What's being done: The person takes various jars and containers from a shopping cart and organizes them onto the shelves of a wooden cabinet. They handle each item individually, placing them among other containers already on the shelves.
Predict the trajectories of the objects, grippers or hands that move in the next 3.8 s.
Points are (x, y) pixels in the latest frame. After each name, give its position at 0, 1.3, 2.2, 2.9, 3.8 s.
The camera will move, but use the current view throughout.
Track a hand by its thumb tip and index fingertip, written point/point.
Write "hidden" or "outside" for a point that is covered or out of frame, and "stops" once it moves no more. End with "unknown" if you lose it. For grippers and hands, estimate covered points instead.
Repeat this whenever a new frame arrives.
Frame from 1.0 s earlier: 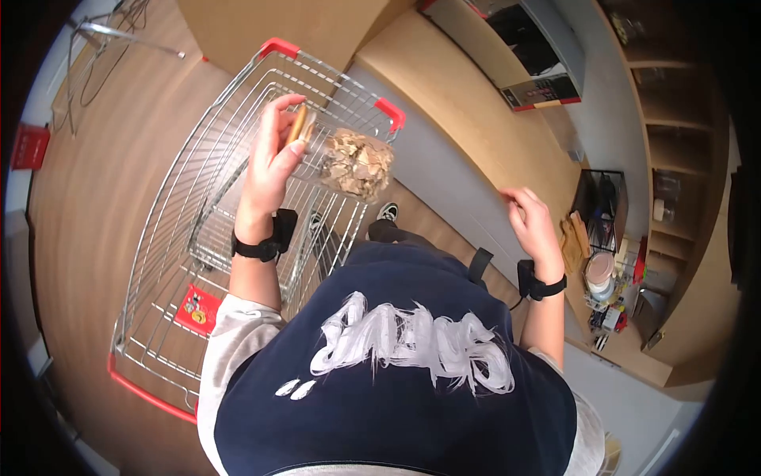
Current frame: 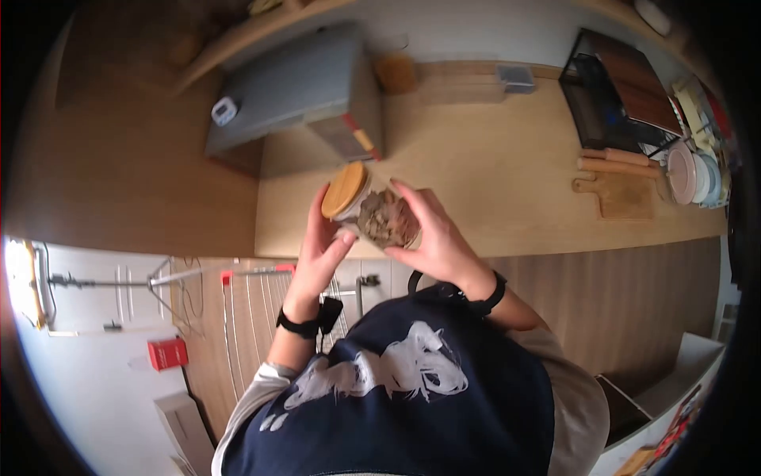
glass jar of dried slices with a wooden lid: (372, 209) (552, 119) (549, 77) stops
left hand: (353, 229)/(330, 183) (355, 225)/(353, 213) (344, 236)/(345, 228) (459, 206)/(464, 203) (590, 298)/(590, 302)
right hand: (392, 249)/(398, 181) (536, 120)/(567, 106) (544, 88)/(568, 87) (568, 282)/(566, 285) (489, 433)/(493, 433)

